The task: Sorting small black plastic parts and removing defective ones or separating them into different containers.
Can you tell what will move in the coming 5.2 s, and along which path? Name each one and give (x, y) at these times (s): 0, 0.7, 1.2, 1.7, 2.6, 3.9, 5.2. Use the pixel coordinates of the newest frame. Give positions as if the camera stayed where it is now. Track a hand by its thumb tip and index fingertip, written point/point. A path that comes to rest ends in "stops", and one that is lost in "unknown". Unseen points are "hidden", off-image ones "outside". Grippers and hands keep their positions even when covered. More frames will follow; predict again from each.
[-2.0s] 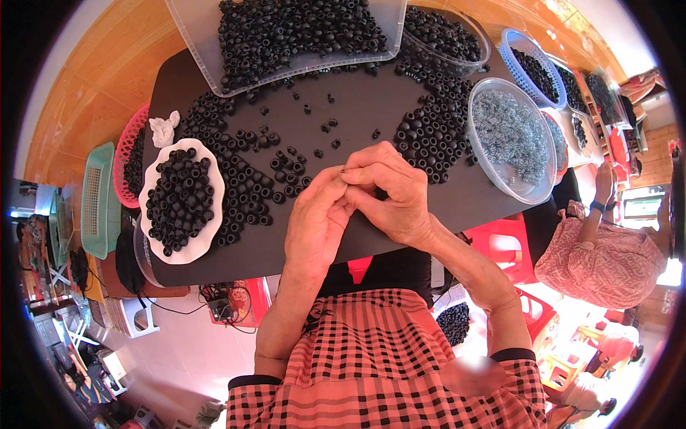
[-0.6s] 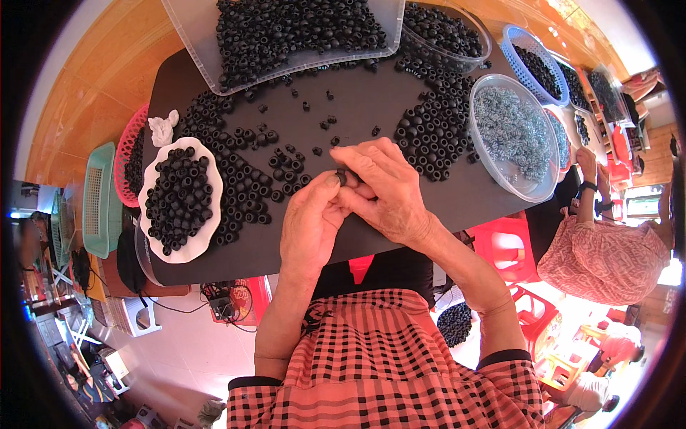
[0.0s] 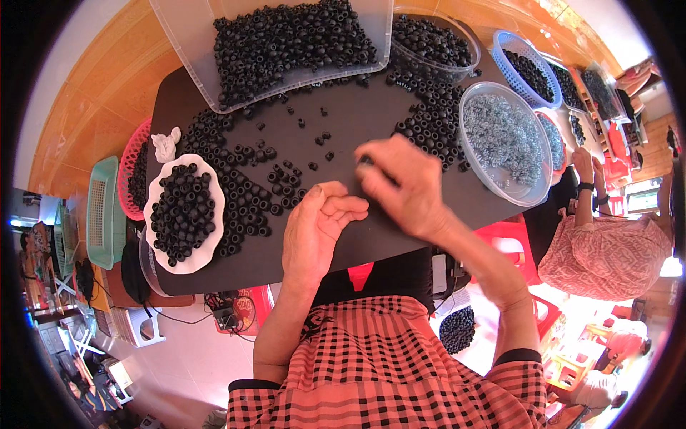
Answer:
right hand: (364, 172)/(366, 153) (390, 111)/(387, 103) (375, 147)/(365, 136) (397, 170)/(386, 165) (398, 155)/(388, 148) (348, 204)/(332, 186) (377, 169)/(375, 162)

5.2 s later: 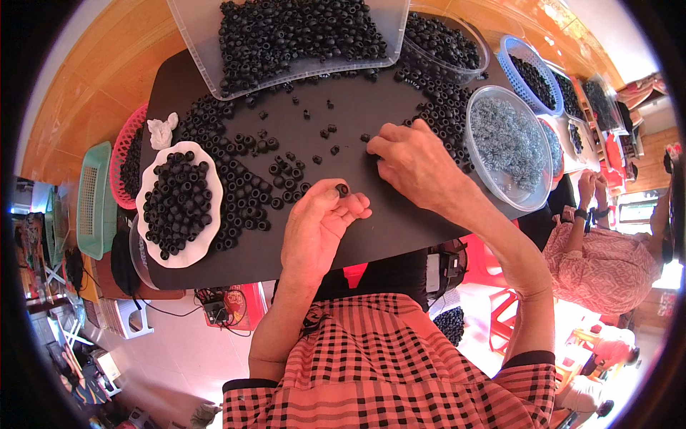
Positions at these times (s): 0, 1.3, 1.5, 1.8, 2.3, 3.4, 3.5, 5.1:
round black plastic bead: (342, 190) (344, 188) (345, 188) (342, 185) (344, 186) hidden hidden (414, 88)
small black plastic insert: (364, 137) (364, 137) (362, 142) (357, 150) (342, 181) hidden hidden hidden
left hand: (328, 191)/(346, 187) (331, 188)/(349, 185) (332, 187)/(349, 184) (327, 188)/(346, 183) (328, 188)/(345, 184) (332, 192)/(351, 179) (331, 192)/(350, 178) (320, 189)/(356, 202)
right hand: (384, 165)/(382, 159) (379, 130)/(373, 115) (370, 142)/(362, 133) (365, 155)/(359, 147) (361, 185)/(349, 181) (353, 198)/(349, 173) (352, 198)/(348, 175) (405, 100)/(412, 87)

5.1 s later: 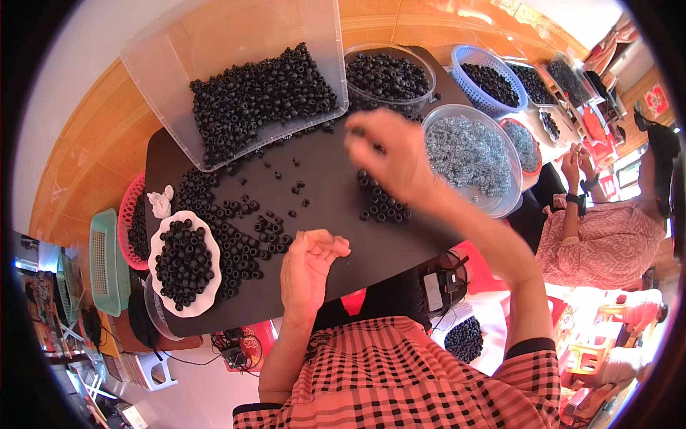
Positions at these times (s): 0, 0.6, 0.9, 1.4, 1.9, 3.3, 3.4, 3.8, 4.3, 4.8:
round black plastic bead: hidden hidden hidden hidden hidden (279, 206) (281, 207) (300, 230) (317, 232) (314, 234)
small clear plastic insert: hidden hidden (308, 171) (308, 171) (308, 171) (308, 171) (308, 171) (308, 171) (308, 171) (305, 202)
left hand: (297, 234)/(329, 240) (302, 232)/(331, 239) (301, 233)/(331, 237) (304, 233)/(332, 238) (307, 233)/(334, 237) (316, 244)/(332, 243) (302, 244)/(318, 237) (295, 233)/(297, 213) (313, 239)/(320, 225) (310, 241)/(315, 226)
right hand: (351, 145)/(356, 131) (372, 129)/(369, 127) (375, 109)/(367, 107) (349, 140)/(339, 136) (307, 149)/(299, 142) (285, 210)/(276, 203) (292, 210)/(280, 202) (313, 233)/(301, 223) (323, 181)/(317, 174) (323, 198)/(315, 194)

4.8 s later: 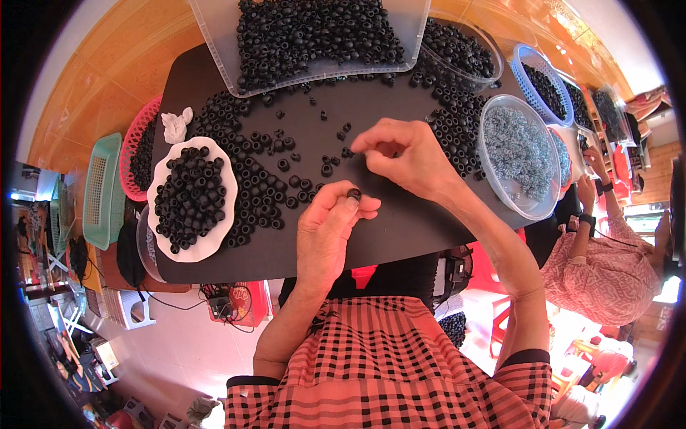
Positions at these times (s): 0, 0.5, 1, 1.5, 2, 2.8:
small clear plastic insert: (369, 153) (360, 192) hidden hidden hidden hidden
small black plastic insert: (347, 127) (347, 127) (347, 127) (353, 155) (358, 186) hidden
right hand: (371, 157)/(363, 150) (365, 192)/(362, 187) (370, 136)/(361, 125) (369, 152)/(364, 145) (371, 188)/(362, 182) (367, 198)/(357, 184)

